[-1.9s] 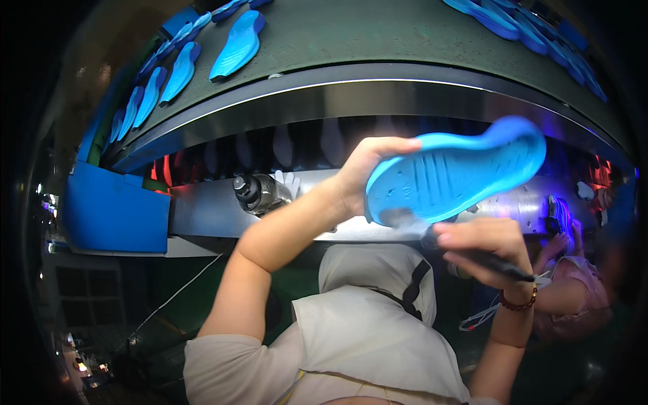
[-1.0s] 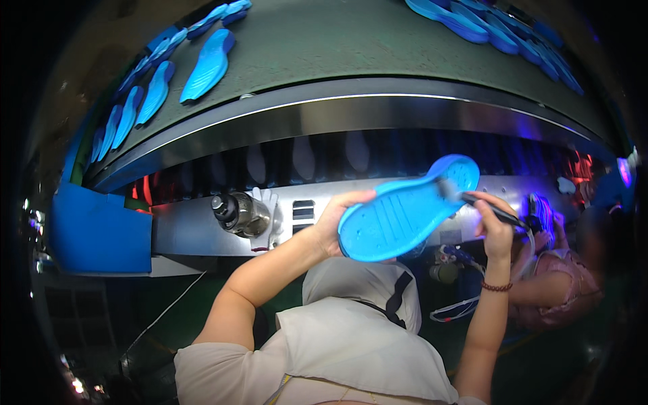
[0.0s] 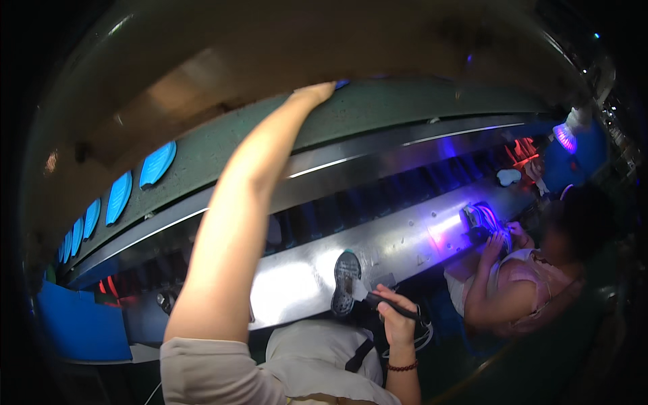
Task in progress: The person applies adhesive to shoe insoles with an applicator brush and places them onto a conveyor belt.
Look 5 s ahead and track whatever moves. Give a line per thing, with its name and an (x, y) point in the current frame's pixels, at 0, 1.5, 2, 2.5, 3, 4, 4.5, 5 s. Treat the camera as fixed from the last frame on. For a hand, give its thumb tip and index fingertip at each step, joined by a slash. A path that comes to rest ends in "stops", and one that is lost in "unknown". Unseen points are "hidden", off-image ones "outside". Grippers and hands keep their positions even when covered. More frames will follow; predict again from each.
black-handled applicator brush: (380, 301) (301, 292) (311, 294) (313, 313) (309, 321) (332, 332) (306, 361) (307, 337)
blue shoe insole: (340, 84) (284, 298) (273, 282) (224, 256) (252, 227) (251, 289) (247, 278) (222, 266)
left hand: (345, 75)/(333, 73) (247, 271)/(302, 271) (234, 261)/(291, 254) (187, 255)/(244, 226) (225, 259)/(266, 243) (211, 260)/(242, 268) (212, 256)/(262, 242) (183, 247)/(232, 224)
right hand: (379, 307)/(381, 294) (292, 295)/(286, 282) (310, 302)/(303, 283) (306, 322)/(299, 309) (306, 328)/(294, 316) (327, 338)/(315, 328) (302, 358)/(292, 355) (304, 342)/(290, 335)

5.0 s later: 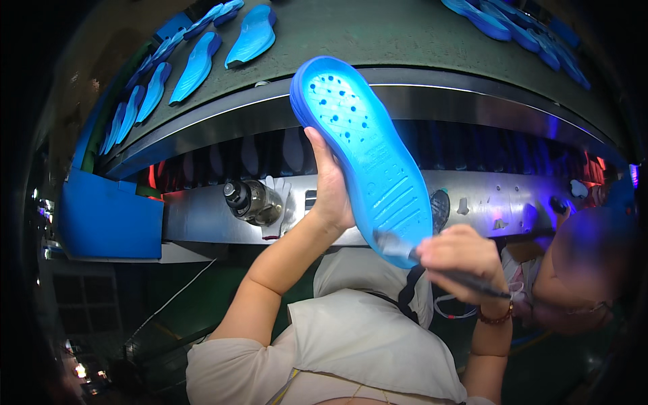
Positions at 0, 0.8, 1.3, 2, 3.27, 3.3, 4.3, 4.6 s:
black-handled applicator brush: (442, 268) (451, 219) (453, 247) (466, 233) (489, 231) (488, 228) (428, 246) (455, 190)
blue shoe insole: (364, 162) (406, 109) (448, 183) (422, 201) (293, 32) stops
blue shoe insole: hidden hidden hidden hidden (451, 47) (437, 52) (392, 186) (417, 204)
left hand: (304, 130)/(373, 120) (343, 130)/(394, 123) (412, 148)/(433, 171) (393, 170)/(415, 185) (452, 53)/(435, 51) (443, 58)/(427, 57) (353, 170)/(407, 176) (376, 171)/(434, 184)
right hand: (432, 273)/(427, 263) (448, 230)/(450, 213) (443, 255)/(437, 245) (461, 244)/(454, 226) (484, 237)/(484, 224) (486, 236)/(486, 223) (422, 256)/(421, 248) (448, 192)/(443, 180)

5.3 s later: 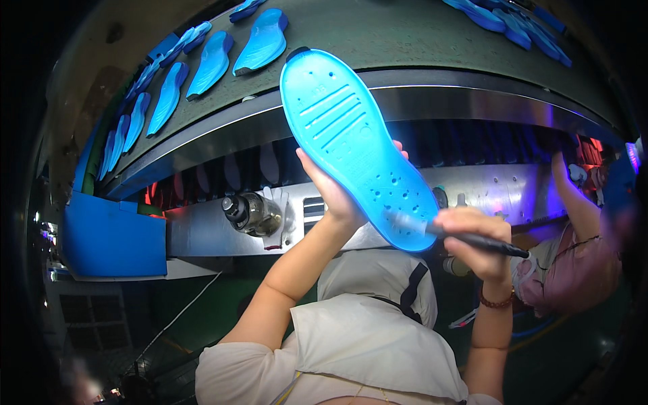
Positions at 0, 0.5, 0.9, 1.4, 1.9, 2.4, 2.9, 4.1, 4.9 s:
black-handled applicator brush: (456, 235) (447, 245) (466, 245) (471, 237) (434, 225) (459, 267) (448, 220) (458, 248) (459, 218)
blue shoe insole: (359, 150) (421, 136) (437, 203) (405, 207) (389, 206) (372, 179) (395, 119) (424, 199) (416, 170)
left hand: (295, 152)/(375, 123) (357, 160)/(412, 147) (402, 170)/(427, 189) (368, 170)/(390, 190) (338, 164)/(410, 165) (306, 142)/(383, 126) (338, 164)/(399, 140) (417, 167)/(418, 194) (377, 164)/(400, 174)
right hand: (438, 256)/(439, 240) (438, 253)/(434, 235) (454, 262)/(451, 248) (463, 250)/(457, 239) (429, 232)/(429, 218) (442, 275)/(441, 255) (452, 231)/(447, 212) (453, 256)/(444, 244) (450, 222)/(448, 210)

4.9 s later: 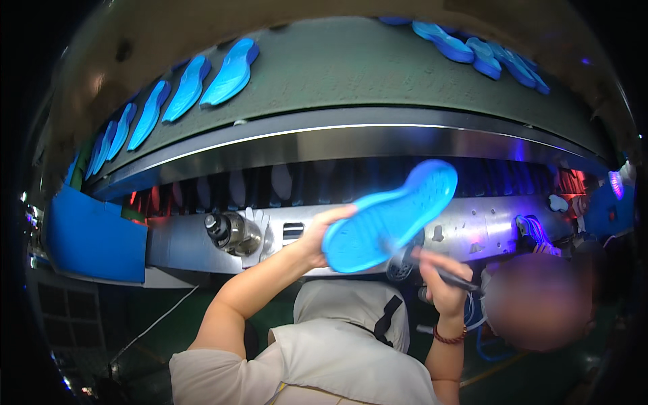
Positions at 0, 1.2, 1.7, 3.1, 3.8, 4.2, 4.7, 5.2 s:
black-handled applicator brush: (431, 265) (485, 250) (444, 203) (427, 273) (422, 285) (444, 271) (458, 282) (440, 274)
blue shoe insole: (391, 218) (287, 66) stops
blue shoe insole: hidden (397, 140) (401, 240) (353, 174) (421, 215) (399, 242) (372, 210) (373, 220)
left hand: (352, 207)/(376, 216) (352, 194)/(358, 162) (364, 214)/(418, 226) (290, 168)/(371, 153) (385, 199)/(406, 217) (380, 208)/(389, 227) (336, 177)/(368, 192) (329, 187)/(392, 191)
right hand: (421, 269)/(421, 256) (487, 255)/(484, 239) (441, 199)/(438, 192) (419, 280)/(418, 267) (416, 297)/(409, 284) (437, 278)/(433, 268) (450, 286)/(453, 271) (422, 277)/(422, 268)

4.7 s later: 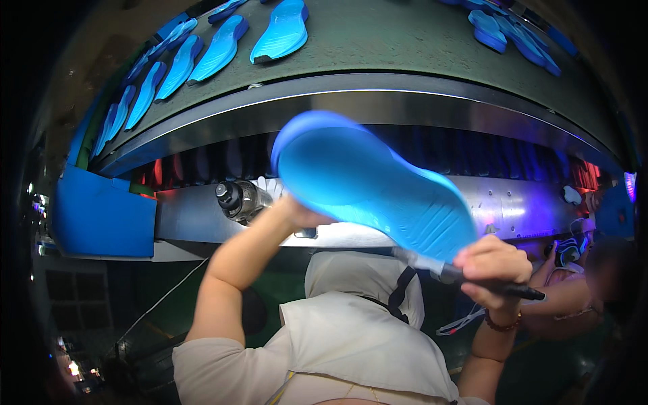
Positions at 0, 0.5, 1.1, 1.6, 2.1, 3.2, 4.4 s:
black-handled applicator brush: (466, 277) (447, 266) (450, 239) (433, 248) (454, 243) (468, 221) (514, 216)
blue shoe insole: (377, 189) (377, 200) (366, 142) (402, 117) (438, 170) (422, 196) (358, 25)
left hand: (337, 152)/(374, 167) (331, 161)/(400, 166) (299, 100)/(372, 98) (334, 145)/(383, 135) (384, 138)/(417, 152) (391, 177)/(408, 187) (375, 179)/(382, 160)
right hand: (457, 280)/(461, 266) (428, 267)/(428, 258) (446, 250)/(444, 233) (427, 257)/(425, 240) (446, 255)/(446, 237) (459, 214)/(464, 203) (512, 221)/(512, 203)

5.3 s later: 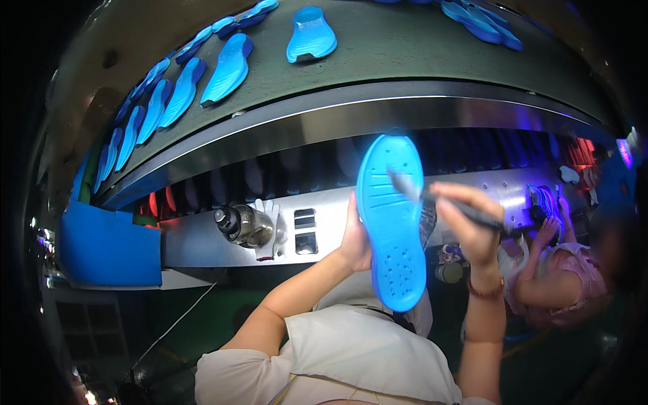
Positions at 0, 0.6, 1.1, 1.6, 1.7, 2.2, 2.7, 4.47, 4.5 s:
black-handled applicator brush: (449, 205) (444, 231) (449, 238) (432, 255) (437, 276) (455, 262) (453, 220) (433, 244) (428, 259)
blue shoe insole: (393, 221) (369, 176) (357, 151) (437, 182) (433, 200) (400, 213) (386, 197) (399, 122) (400, 126)
left hand: (351, 190)/(413, 201) (308, 168)/(393, 155) (292, 141)/(382, 129) (391, 169)/(419, 187) (396, 176)/(415, 195) (373, 179)/(387, 200) (342, 160)/(404, 164) (347, 132)/(389, 130) (350, 130)/(391, 129)
right hand: (441, 205)/(440, 190) (431, 238)/(430, 224) (443, 248)/(441, 232) (421, 263)/(417, 249) (430, 286)/(422, 272) (448, 270)/(442, 260) (446, 227)/(446, 211) (423, 247)/(423, 230) (420, 249)/(419, 233)

